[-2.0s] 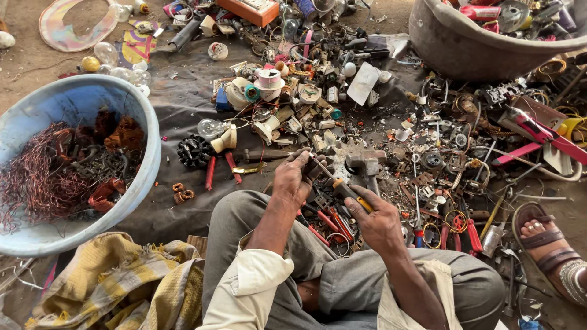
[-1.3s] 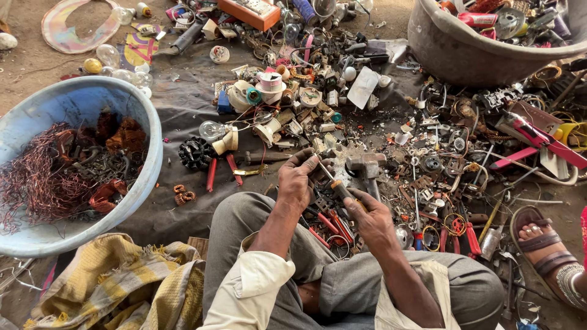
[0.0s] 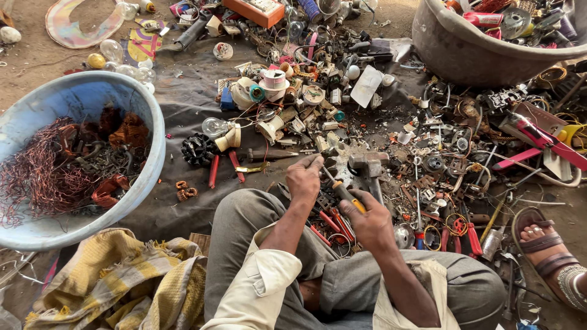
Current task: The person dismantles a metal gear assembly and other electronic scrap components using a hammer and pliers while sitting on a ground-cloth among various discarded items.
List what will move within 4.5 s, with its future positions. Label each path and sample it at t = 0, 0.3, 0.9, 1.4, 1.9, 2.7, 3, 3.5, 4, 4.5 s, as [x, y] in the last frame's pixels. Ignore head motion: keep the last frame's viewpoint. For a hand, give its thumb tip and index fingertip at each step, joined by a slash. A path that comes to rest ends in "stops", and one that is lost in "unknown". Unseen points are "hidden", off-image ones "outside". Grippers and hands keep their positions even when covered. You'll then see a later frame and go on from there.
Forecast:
screwdriver with black and yellow handle: [343, 192] [351, 190] [343, 194] [333, 216] [327, 213] [328, 212] [337, 238] stops
metal hammer: [373, 180] [373, 180] [373, 180] [373, 180] [373, 180] [373, 180] [373, 180] [373, 180] [376, 174] [357, 169]
small dark electrical component: [316, 166] [322, 169] [308, 166] [313, 167] [193, 130] hidden hidden hidden hidden hidden
small metal scrap part: hidden hidden hidden hidden hidden hidden [332, 161] [348, 176] [337, 161] [333, 158]
left hand: [320, 159]/[319, 156] [323, 164]/[323, 160] [312, 160]/[313, 157] [305, 157]/[310, 155] [207, 119]/[205, 122] [318, 162]/[318, 165] [321, 161]/[324, 161] [342, 178]/[344, 172] [335, 165]/[336, 160] [331, 162]/[330, 153]
right hand: [344, 203]/[350, 192] [349, 201]/[356, 189] [344, 208]/[353, 190] [338, 227]/[339, 211] [341, 232]/[345, 217] [337, 230]/[339, 218] [349, 187]/[352, 177] [352, 177]/[347, 173] [370, 190]/[379, 196] [363, 197]/[371, 191]

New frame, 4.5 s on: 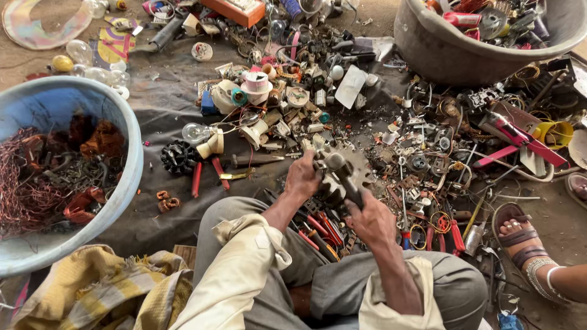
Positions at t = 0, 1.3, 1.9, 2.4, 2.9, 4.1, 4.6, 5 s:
metal hammer: [343, 176] [343, 172] [366, 171] [365, 176] [363, 180] [365, 166] [356, 168] [350, 168]
small metal scrap part: [317, 162] [317, 162] [335, 173] [316, 162] [318, 166] [318, 165] [318, 162] [316, 160]
left hand: [316, 167]/[314, 158] [317, 171]/[315, 159] [326, 175]/[327, 171] [313, 157]/[314, 153] [315, 167]/[315, 166] [315, 167]/[315, 166] [322, 162]/[319, 164] [316, 164]/[315, 165]
right hand: [351, 202]/[358, 195] [346, 199]/[351, 192] [360, 189]/[357, 192] [357, 189]/[351, 193] [354, 192]/[351, 195] [358, 197]/[363, 186] [352, 195]/[358, 190] [351, 197]/[358, 192]

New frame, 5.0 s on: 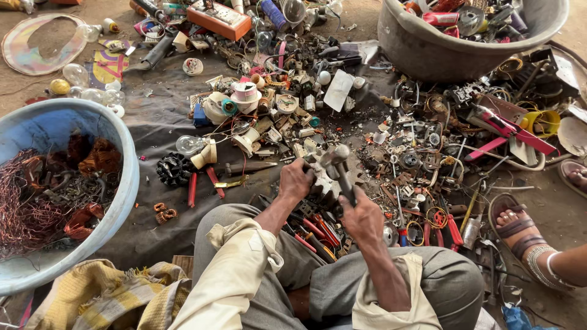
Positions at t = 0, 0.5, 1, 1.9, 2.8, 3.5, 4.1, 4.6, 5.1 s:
metal hammer: [340, 170] [339, 167] [339, 169] [345, 184] [348, 178] [348, 178] [348, 178] [346, 181] [340, 167]
small metal scrap part: [308, 165] [309, 164] [315, 168] [325, 187] [331, 195] [329, 192] [329, 189] [316, 171] [314, 171]
left hand: [309, 168]/[308, 170] [309, 169]/[310, 170] [313, 168]/[311, 174] [318, 185]/[318, 183] [307, 188]/[307, 175] [324, 189]/[327, 188] [320, 188]/[324, 188] [316, 176]/[317, 171] [312, 173]/[315, 171]
right hand: [343, 199]/[350, 193] [343, 198]/[352, 188] [344, 195]/[353, 186] [347, 190]/[352, 175] [342, 193]/[336, 185] [336, 194]/[330, 192] [338, 191]/[334, 186] [346, 197]/[343, 200] [346, 198]/[357, 182]

